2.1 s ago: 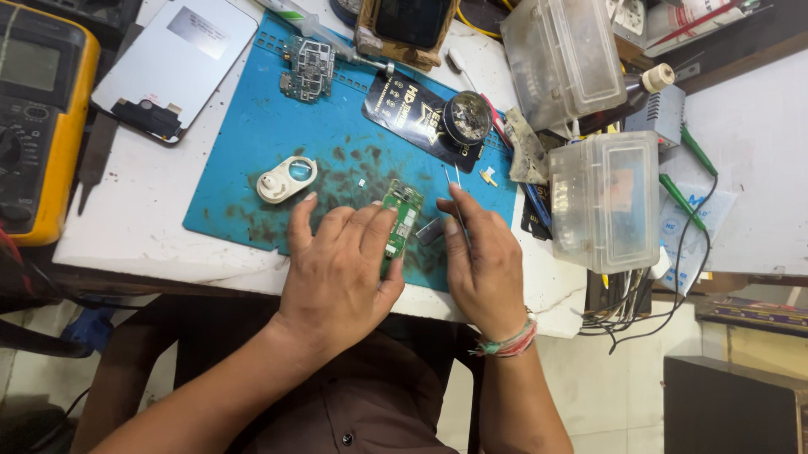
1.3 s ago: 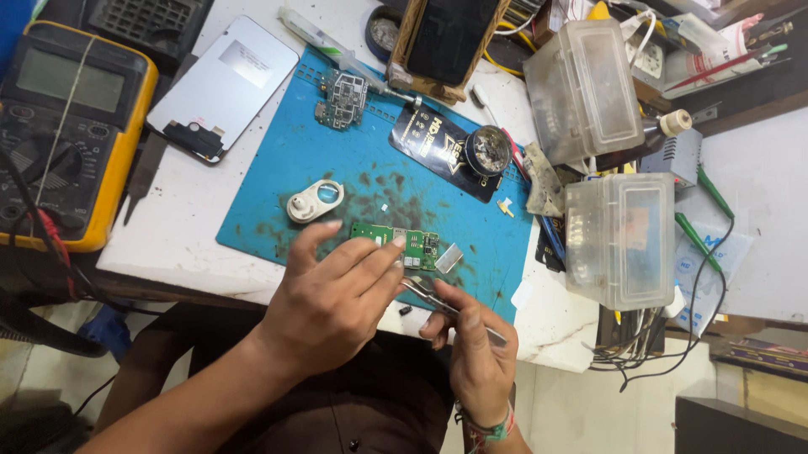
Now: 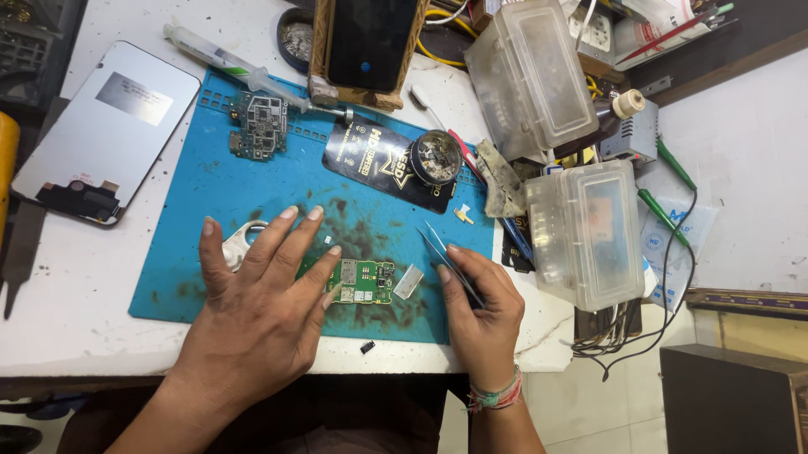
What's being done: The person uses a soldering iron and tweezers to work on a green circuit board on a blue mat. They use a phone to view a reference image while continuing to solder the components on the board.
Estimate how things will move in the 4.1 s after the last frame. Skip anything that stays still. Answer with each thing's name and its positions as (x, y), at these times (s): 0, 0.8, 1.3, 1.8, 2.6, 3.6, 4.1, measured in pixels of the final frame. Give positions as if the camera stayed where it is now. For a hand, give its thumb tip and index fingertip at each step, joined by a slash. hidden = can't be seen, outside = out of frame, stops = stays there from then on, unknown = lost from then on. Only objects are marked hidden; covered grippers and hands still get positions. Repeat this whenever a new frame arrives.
green circuit board: (348, 279) (345, 265) (350, 261) (354, 260) (359, 273) stops
metal tweezers: (452, 265) (481, 265) (453, 307) (451, 309) (469, 205) stops
green-handled soldering iron: (672, 161) (672, 161) (672, 161) (672, 161) (677, 163) (472, 342) (467, 342)
left hand: (329, 298)/(331, 255) (367, 313)/(358, 286) (369, 306)/(365, 277) (369, 305)/(369, 276) (373, 317)/(368, 294) stops
right hand: (445, 271)/(452, 249) (458, 259)/(467, 247) (424, 290)/(426, 279) (422, 290)/(426, 280) (712, 162)/(680, 162) (458, 331)/(465, 321) (447, 328)/(455, 322)

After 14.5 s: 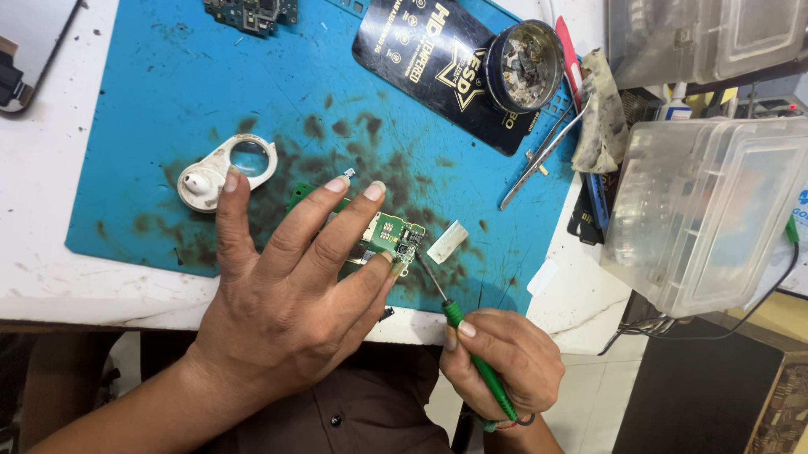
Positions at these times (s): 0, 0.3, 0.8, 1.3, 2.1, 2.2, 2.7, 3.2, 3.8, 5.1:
green circuit board: (369, 230) (370, 229) (368, 246) (351, 257) (335, 244) (335, 243) (344, 243) stops
green-handled soldering iron: (470, 347) (473, 349) (528, 387) outside outside outside outside outside outside outside
left hand: (391, 285)/(378, 264) (391, 283)/(377, 266) (383, 307)/(375, 277) (365, 323)/(360, 284) (362, 313)/(340, 290) (359, 317)/(350, 284) (365, 308)/(353, 277) stops
right hand: (452, 326)/(464, 324) (455, 324)/(471, 328) (515, 354)/(521, 343) outside outside outside outside outside outside outside

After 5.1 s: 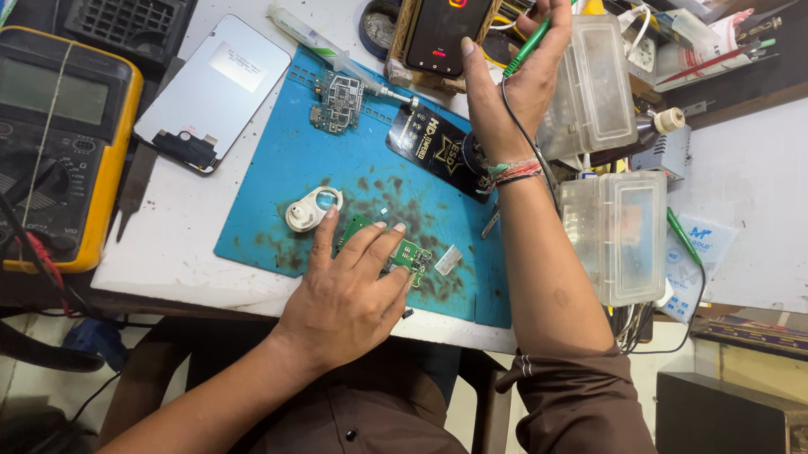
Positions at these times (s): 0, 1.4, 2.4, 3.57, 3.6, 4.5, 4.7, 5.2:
green-handled soldering iron: (533, 40) (537, 24) (534, 41) (521, 38) (521, 38) (536, 23) (540, 38) (521, 36)
right hand: (470, 47)/outside (467, 26)/outside (466, 54)/outside (466, 54)/outside (467, 54)/outside (481, 21)/outside (474, 42)/outside (435, 67)/outside

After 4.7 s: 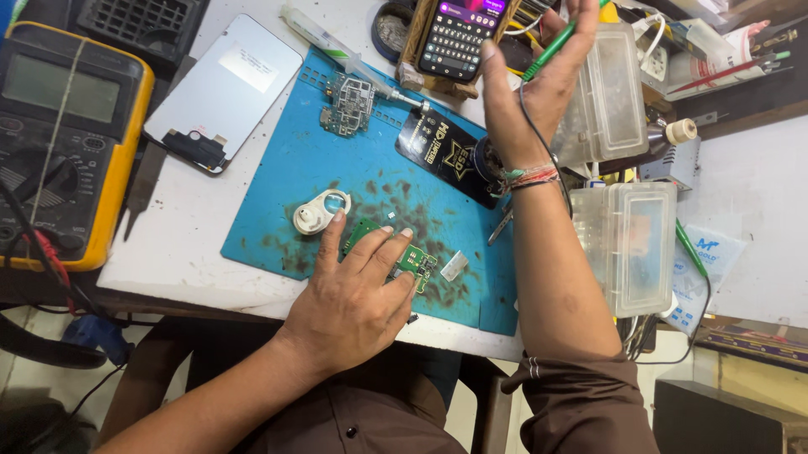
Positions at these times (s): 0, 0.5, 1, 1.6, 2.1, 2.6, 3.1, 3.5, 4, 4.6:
green-handled soldering iron: (555, 45) (536, 43) (562, 82) (578, 136) (559, 149) (552, 71) outside (574, 34) (448, 267) (452, 298)
thin piece of solder wire: hidden hidden hidden hidden hidden hidden (351, 277) (359, 275) (354, 255) (411, 285)
left hand: (412, 301)/(403, 282) (420, 310)/(420, 286) outside (362, 108)/(353, 88) (368, 54)/(358, 30) (370, 225)/(369, 212) (346, 292)/(344, 279) (351, 288)/(350, 277) (362, 271)/(364, 264) (395, 293)/(399, 278)
right hand: (489, 47)/(582, 1) (449, 71)/(563, 1) (484, 85)/(585, 39) (511, 147)/(583, 107) (495, 157)/(559, 118) (480, 73)/(570, 31) outside (510, 20)/outside (401, 288)/(431, 252) (417, 291)/(438, 293)

